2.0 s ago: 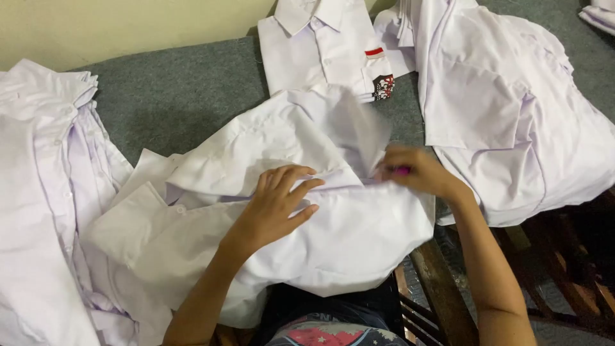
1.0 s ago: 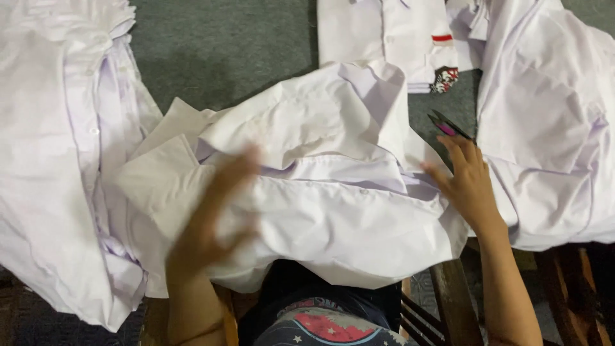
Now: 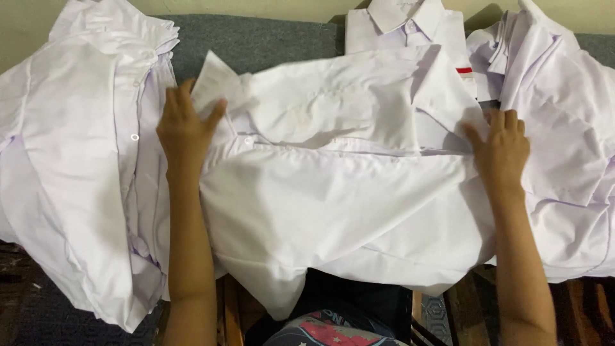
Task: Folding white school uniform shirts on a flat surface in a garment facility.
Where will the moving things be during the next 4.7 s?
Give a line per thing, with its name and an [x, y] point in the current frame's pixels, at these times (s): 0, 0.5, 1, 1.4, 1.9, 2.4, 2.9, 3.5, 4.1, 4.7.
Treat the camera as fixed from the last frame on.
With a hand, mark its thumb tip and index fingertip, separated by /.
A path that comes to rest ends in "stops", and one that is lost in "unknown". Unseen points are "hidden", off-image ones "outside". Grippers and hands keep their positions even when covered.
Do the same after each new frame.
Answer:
white short-sleeved uniform shirt with badge: [332, 168] [330, 168] [333, 170] [333, 165] [341, 158] [339, 180] [336, 185] [336, 197] [331, 195] [337, 167]
left hand: [224, 101]/[190, 83] [261, 153]/[256, 145] [217, 157]/[212, 160] [218, 106]/[198, 89] [202, 57]/[172, 74] [195, 128]/[196, 116] [171, 160]/[189, 145] [161, 182]/[188, 190] [309, 121]/[293, 126] [243, 21]/[234, 21]
right hand: [465, 126]/[487, 115] [451, 97]/[446, 100] [432, 183]/[443, 177] [440, 133]/[445, 121] [540, 64]/[516, 67] [531, 131]/[508, 134] [479, 180]/[495, 165] [555, 209]/[525, 190] [461, 147]/[468, 142] [480, 85]/[486, 82]

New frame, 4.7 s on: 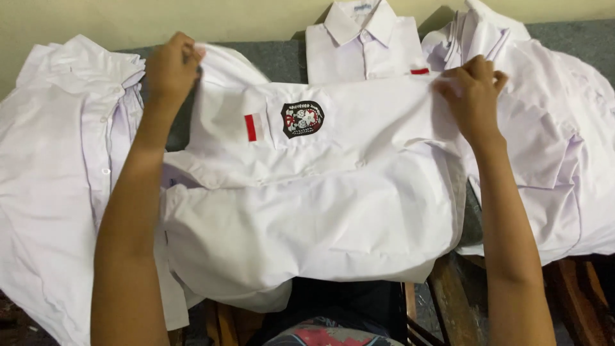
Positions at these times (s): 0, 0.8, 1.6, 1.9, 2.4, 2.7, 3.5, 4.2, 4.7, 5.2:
white short-sleeved uniform shirt with badge: [312, 178] [309, 187] [320, 185] [326, 186] [325, 187] [326, 187] [323, 199] [337, 202] [329, 196] [329, 175]
left hand: [203, 49]/[194, 50] [169, 191]/[156, 167] [186, 166]/[177, 154] [206, 242]/[189, 274] [207, 267]/[183, 272] [223, 277]/[221, 277] [192, 276]/[188, 290] [272, 100]/[281, 98] [281, 100]/[267, 98] [249, 56]/[220, 46]
right hand: [437, 86]/[442, 82] [440, 200]/[441, 208] [479, 242]/[483, 261] [482, 258]/[506, 280] [530, 265]/[524, 257] [499, 285]/[502, 294] [481, 317]/[476, 282] [481, 140]/[484, 132] [457, 115]/[463, 104] [486, 56]/[495, 58]

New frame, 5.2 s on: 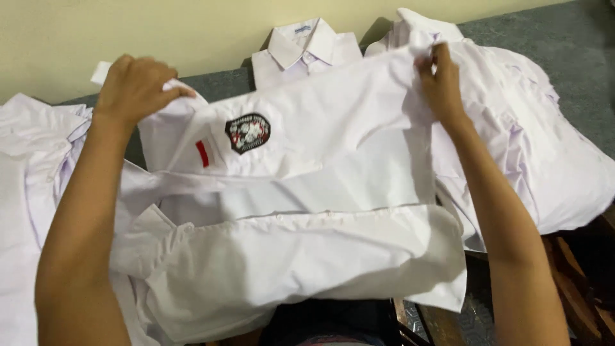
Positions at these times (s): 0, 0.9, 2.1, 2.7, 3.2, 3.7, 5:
left hand: [195, 92]/[164, 86] [190, 183]/[179, 185] [164, 121]/[150, 131] [153, 103]/[153, 112] [160, 86]/[152, 73] [160, 81]/[156, 73] [195, 101]/[180, 87]
right hand: [422, 60]/[431, 61] [401, 89]/[411, 93] [400, 71]/[403, 75] [397, 83]/[399, 65] [224, 88]/[222, 86] [199, 77]/[205, 65] [199, 92]/[201, 83]

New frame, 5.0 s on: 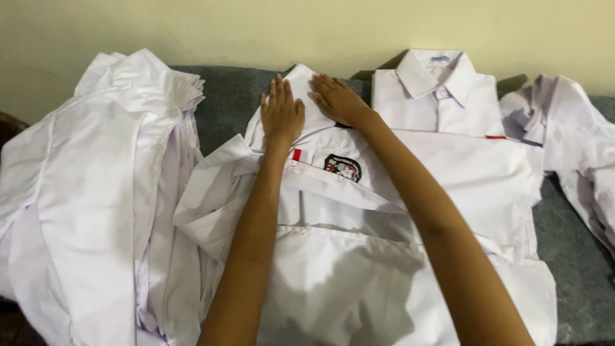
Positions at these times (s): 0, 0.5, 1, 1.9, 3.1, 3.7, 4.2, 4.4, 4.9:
white short-sleeved uniform shirt with badge: [356, 226] [353, 229] [374, 230] [365, 223] [371, 235] [367, 227] stops
left hand: [299, 101]/[287, 82] [302, 145]/[286, 129] [234, 193]/[253, 194] [220, 202]/[204, 200] [228, 283]/[217, 278] [293, 298]/[307, 285] [296, 277]/[299, 250] [300, 278]/[302, 250] [308, 276]/[311, 253]
right hand: [309, 95]/[310, 83] [472, 241]/[474, 209] [494, 251]/[496, 245] [532, 264]/[553, 249] [562, 287]/[569, 288] [475, 302]/[472, 280] [380, 286]/[377, 259] [452, 289]/[448, 259] [523, 285]/[524, 266]

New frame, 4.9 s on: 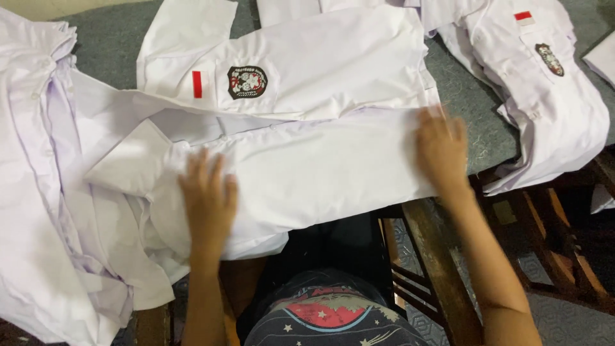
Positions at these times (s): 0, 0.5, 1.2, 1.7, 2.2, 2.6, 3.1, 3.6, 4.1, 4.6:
left hand: [230, 178]/[223, 154] [328, 171]/[331, 146] [328, 171]/[330, 145] [326, 172]/[327, 146] [254, 195]/[257, 173] [186, 190]/[178, 170] stops
right hand: [418, 133]/[416, 117] [401, 130]/[403, 110] [424, 158]/[414, 132] [415, 175]/[413, 148] [298, 188]/[286, 168] [221, 198]/[204, 175] [249, 209]/[241, 202] [212, 191]/[215, 188] [229, 248]/[215, 220] [238, 265]/[249, 247]

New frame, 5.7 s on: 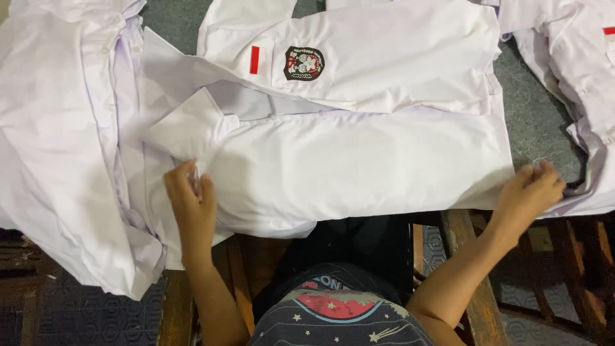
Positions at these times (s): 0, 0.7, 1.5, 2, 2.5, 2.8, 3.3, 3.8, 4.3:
white short-sleeved uniform shirt with badge: [332, 115] [337, 116] [341, 117] [345, 119] [343, 127] [348, 122] [340, 124] stops
left hand: [206, 179]/[198, 161] [197, 176]/[192, 182] [210, 66]/[143, 55] [183, 115]/[172, 110] [192, 151]/[185, 118] [199, 110]/[192, 89] [207, 45]/[191, 50] [207, 83]/[181, 90] [212, 107]/[182, 111]
right hand: [531, 169]/[542, 162] [540, 170]/[536, 181] [504, 96]/[515, 95] [511, 99]/[514, 96] [505, 106]/[509, 100] [504, 83]/[512, 62] [480, 6]/[497, 32] outside outside

